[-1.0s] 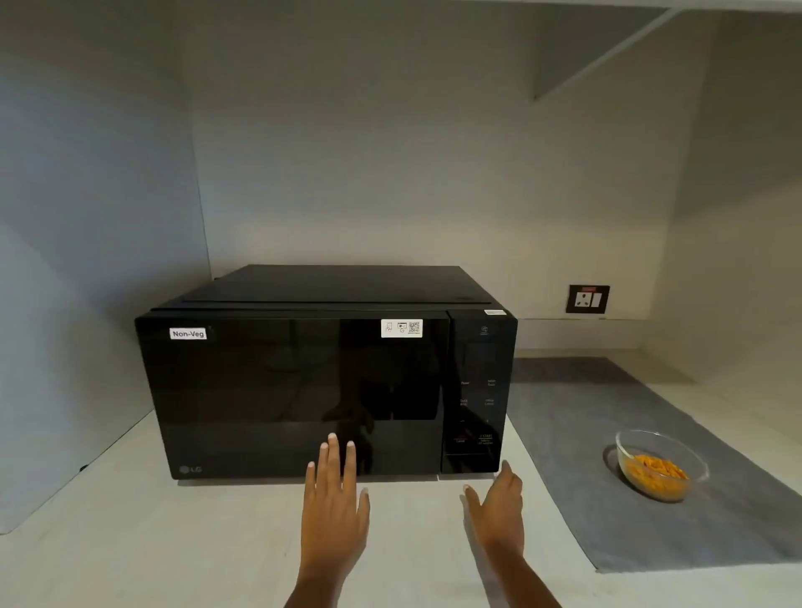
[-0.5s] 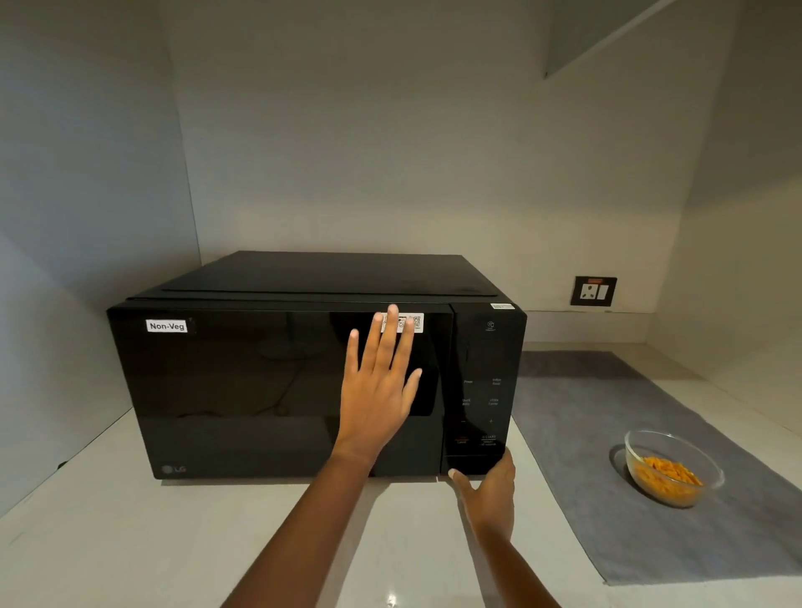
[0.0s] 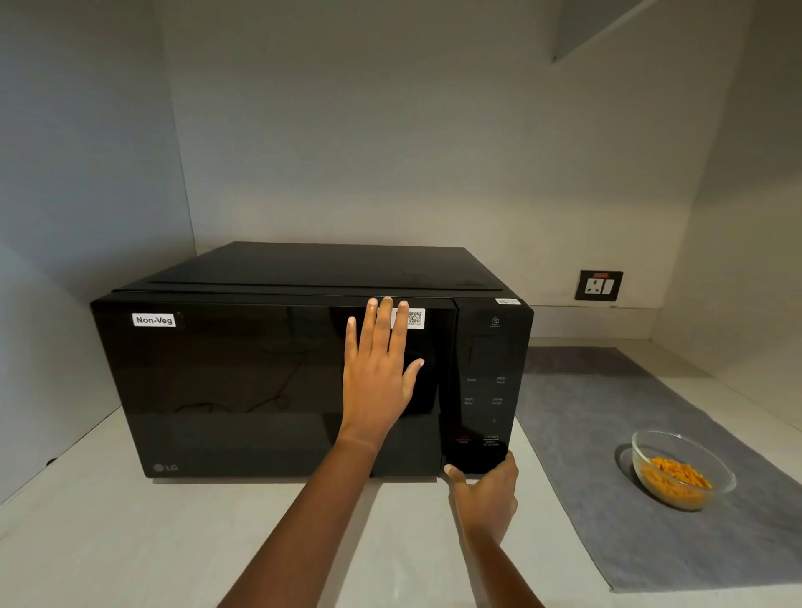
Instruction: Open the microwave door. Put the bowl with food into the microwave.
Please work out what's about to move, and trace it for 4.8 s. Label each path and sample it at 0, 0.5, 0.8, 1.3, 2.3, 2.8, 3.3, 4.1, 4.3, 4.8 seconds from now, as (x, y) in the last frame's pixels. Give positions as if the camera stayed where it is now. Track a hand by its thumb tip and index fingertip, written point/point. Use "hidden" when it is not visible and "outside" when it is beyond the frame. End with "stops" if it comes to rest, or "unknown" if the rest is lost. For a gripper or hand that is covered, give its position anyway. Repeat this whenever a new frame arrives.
black microwave door: (276, 391) (279, 396) (284, 410) (239, 494) outside (44, 454) stops
glass bowl with orange food: (679, 471) (679, 471) (679, 471) (679, 471) (679, 471) (679, 471) (680, 472) (663, 495) (609, 517) (388, 518)
left hand: (413, 367)/(391, 312) (441, 362)/(405, 309) (445, 371)/(411, 336) (334, 412)/(265, 391) outside (498, 457)/(469, 409) (642, 464)/(618, 457) (618, 478)/(605, 459) (560, 498)/(549, 476) (348, 497)/(350, 481)
right hand: (443, 466)/(493, 451) (449, 464)/(504, 448) (453, 427)/(453, 404) outside/(331, 577) (387, 590)/(391, 508) (586, 492)/(593, 452) (718, 474)/(744, 478) (694, 495)/(680, 471) (646, 513)/(638, 489) (431, 501)/(426, 485)

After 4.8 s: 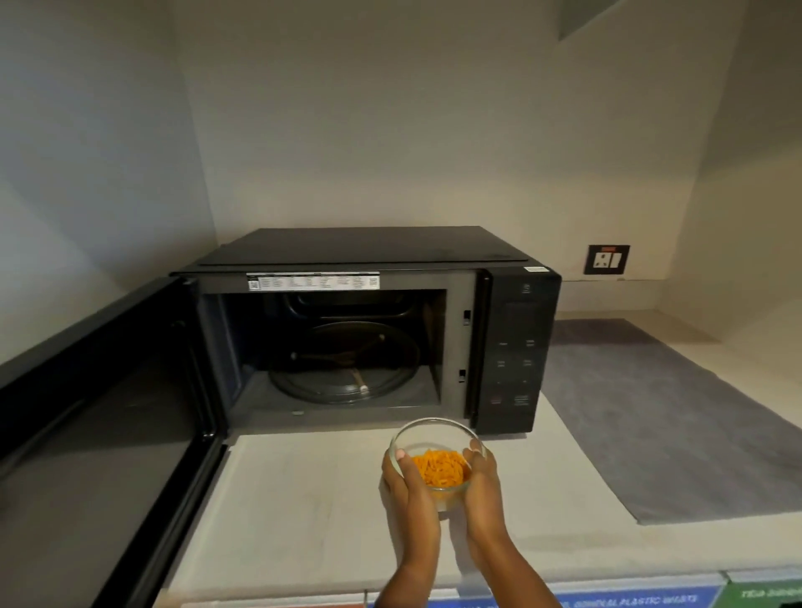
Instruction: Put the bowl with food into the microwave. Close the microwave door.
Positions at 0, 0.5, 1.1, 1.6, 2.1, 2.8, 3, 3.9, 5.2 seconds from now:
black microwave door: (94, 451) (94, 451) (94, 451) (94, 451) (94, 451) (94, 451) (94, 451) (237, 444) (327, 371)
glass bowl with orange food: (437, 464) (367, 358) (350, 337) (347, 339) (347, 338) (347, 338) (347, 338) (347, 338) hidden
left hand: (397, 450)/(394, 439) (334, 338)/(334, 337) (322, 319)/(326, 320) (321, 324)/(325, 325) (325, 340)/(305, 340) (302, 379)/(281, 338) (238, 325)/(186, 281) (200, 342)/(199, 348) (378, 311)/(368, 263)
right hand: (471, 451)/(464, 439) (390, 344)/(395, 341) (367, 324)/(365, 333) (368, 329)/(363, 337) (364, 340)/(373, 341) (427, 487)/(435, 461) (434, 500)/(441, 481) (423, 473)/(415, 472) (460, 316)/(477, 265)

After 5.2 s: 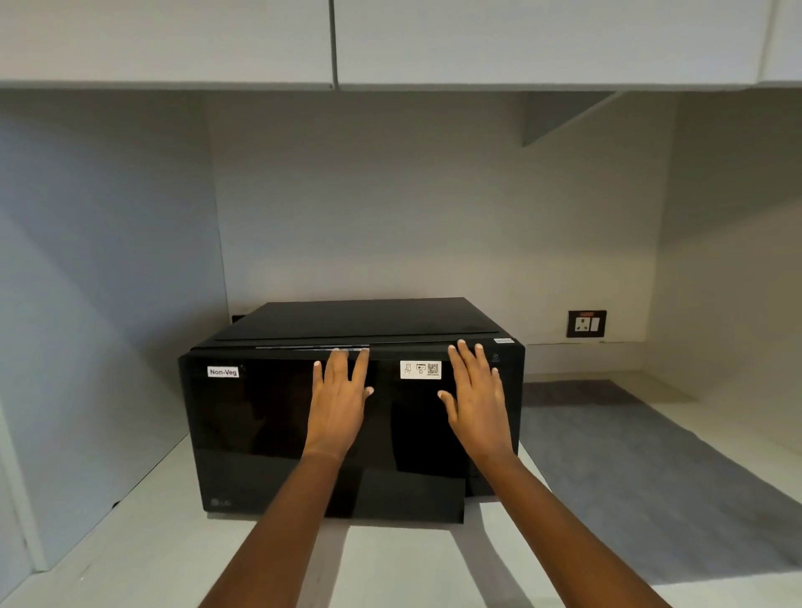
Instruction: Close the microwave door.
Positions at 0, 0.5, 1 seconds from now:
left hand: (369, 380)/(360, 340) (370, 390)/(354, 322) (371, 385)/(356, 327)
right hand: (439, 384)/(452, 340) (443, 387)/(465, 325) (442, 381)/(462, 327)

